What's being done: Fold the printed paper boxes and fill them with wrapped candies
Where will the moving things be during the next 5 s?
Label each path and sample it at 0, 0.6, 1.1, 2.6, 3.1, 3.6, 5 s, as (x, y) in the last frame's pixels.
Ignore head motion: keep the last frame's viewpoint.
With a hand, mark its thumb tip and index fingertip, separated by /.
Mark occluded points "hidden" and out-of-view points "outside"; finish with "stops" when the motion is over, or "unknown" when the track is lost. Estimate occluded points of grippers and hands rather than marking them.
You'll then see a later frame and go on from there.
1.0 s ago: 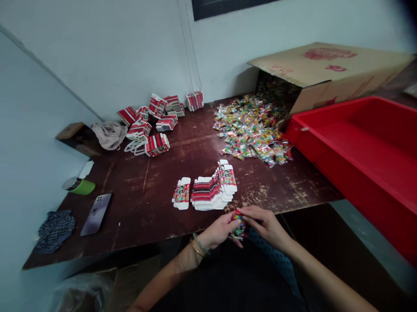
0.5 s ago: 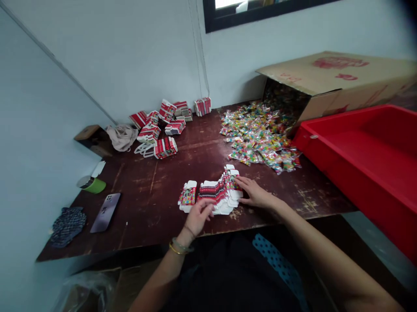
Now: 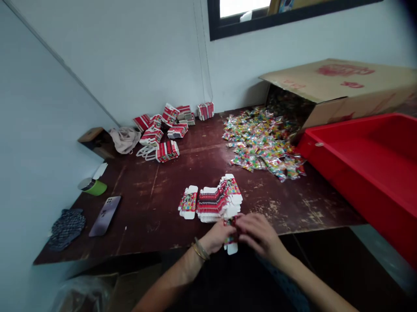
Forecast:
colorful printed paper box: (231, 234) (240, 246) (245, 271) (224, 259) (234, 231) (240, 237) (252, 251)
clear-wrapped candy packet: hidden hidden hidden (268, 194) (271, 210) (240, 223) hidden
left hand: (241, 231)/(243, 223) (256, 254)/(249, 249) (246, 263)/(245, 258) (220, 266)/(222, 255) (242, 236)/(239, 221) (249, 247)/(246, 225) (253, 241)/(257, 232)
right hand: (241, 238)/(234, 229) (244, 241)/(245, 246) (247, 253)/(247, 252) (261, 205)/(262, 192) (269, 234)/(266, 218) (244, 221)/(241, 217) (268, 239)/(257, 230)

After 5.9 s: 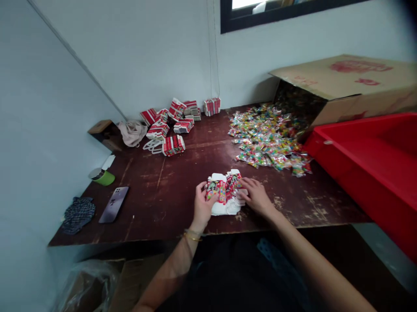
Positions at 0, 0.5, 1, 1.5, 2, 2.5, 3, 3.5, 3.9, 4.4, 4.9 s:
small stack of flat printed boxes: (216, 190) (258, 195) stops
colorful printed paper box: hidden (258, 198) (254, 201) (252, 235) (248, 243) (248, 248) (244, 250) (241, 256) (239, 261) stops
left hand: (217, 195)/(207, 186) (260, 208)/(251, 187) (264, 212)/(262, 201) (265, 245)/(267, 235) (265, 278)/(256, 256) (254, 251)/(246, 224) (244, 261)/(245, 237) (236, 265)/(239, 241) (236, 258)/(238, 251) (234, 252)/(236, 237) (239, 267)/(241, 234)
right hand: (240, 195)/(239, 185) (260, 193)/(260, 192) (265, 202)/(262, 201) (253, 231)/(253, 231) (249, 248)/(250, 248) (249, 242)/(249, 236) (249, 245)/(252, 248) (244, 251)/(244, 254) (244, 246)/(242, 253) (231, 249)/(228, 255) (239, 266)/(225, 258)

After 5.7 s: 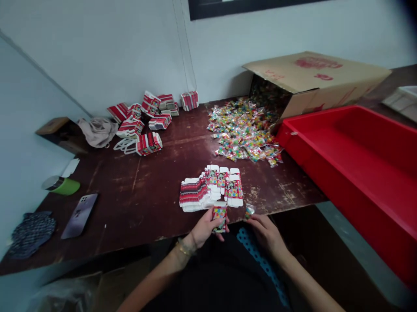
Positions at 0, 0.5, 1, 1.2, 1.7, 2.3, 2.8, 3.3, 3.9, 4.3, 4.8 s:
colorful printed paper box: (220, 218) (225, 220) (225, 227) (224, 225) (225, 221) (225, 216) (287, 236) hidden hidden hidden hidden
colorful printed paper box: hidden hidden hidden hidden hidden hidden (234, 189) (230, 189) (222, 238) (224, 233) (221, 255)
clear-wrapped candy packet: (250, 211) (232, 205) hidden hidden hidden hidden hidden hidden hidden hidden hidden
left hand: (226, 219)/(225, 211) (235, 230)/(232, 216) (230, 220)/(231, 221) (219, 213)/(230, 223) (225, 221)/(232, 218) (228, 224)/(234, 216) (247, 234)/(250, 224) (222, 210)/(229, 211) (234, 245)/(236, 241) (226, 226)/(219, 211) (225, 243)/(221, 221)
right hand: (252, 226)/(244, 221) (237, 203)/(232, 201) (229, 218)/(227, 221) (235, 213)/(232, 209) (231, 218)/(228, 215) (231, 210)/(224, 208) (277, 226)/(271, 226) (233, 196)/(225, 192) (226, 233)/(229, 234) (232, 223)/(232, 218) (221, 242)/(220, 248)

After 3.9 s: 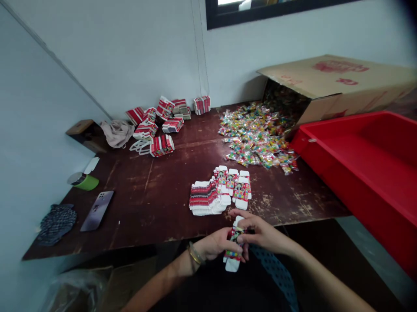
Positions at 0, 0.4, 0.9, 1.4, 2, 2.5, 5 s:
colorful printed paper box: (235, 245) (236, 240) (232, 263) (233, 264) (216, 215) (232, 228) hidden
clear-wrapped candy packet: hidden hidden hidden hidden (266, 212) (234, 213) hidden
left hand: (246, 253)/(247, 250) (238, 233)/(229, 216) (235, 251)/(231, 227) (234, 260)/(234, 230) (221, 224)/(220, 209) (243, 238)/(241, 218) (227, 211)/(237, 213)
right hand: (238, 241)/(240, 242) (243, 230)/(244, 225) (232, 249)/(230, 255) (237, 263)/(226, 255) (263, 235)/(258, 223) (241, 215)/(238, 214) (240, 205)/(230, 198)

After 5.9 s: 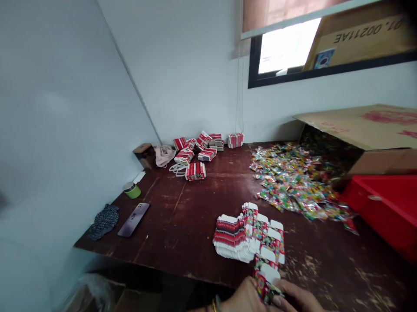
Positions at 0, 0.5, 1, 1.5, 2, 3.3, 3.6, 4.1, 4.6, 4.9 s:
colorful printed paper box: (267, 285) (266, 311) outside outside outside (267, 280) (272, 285) (271, 283) (286, 304) hidden

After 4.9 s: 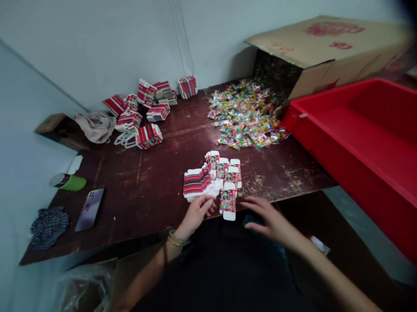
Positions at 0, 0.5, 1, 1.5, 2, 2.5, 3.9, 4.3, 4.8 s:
colorful printed paper box: (228, 201) (223, 212) (232, 225) (231, 220) (232, 232) (225, 242) (235, 206) (246, 199) (238, 205)
clear-wrapped candy packet: hidden hidden hidden hidden hidden hidden (254, 199) (253, 190) hidden
left hand: (216, 201)/(217, 201) (231, 215)/(233, 210) (246, 240)/(242, 237) (239, 226)/(232, 208) (236, 236)/(236, 220) (226, 231)/(230, 213) (243, 207)/(242, 197) (253, 210)/(251, 195) (236, 197)/(246, 204)
right hand: (251, 223)/(246, 205) (232, 223)/(225, 208) (236, 226)/(235, 224) (239, 216)/(239, 204) (240, 218)/(237, 222) (226, 226)/(225, 233) (264, 200)/(256, 192) (261, 183)/(260, 182) (251, 198)/(245, 193)

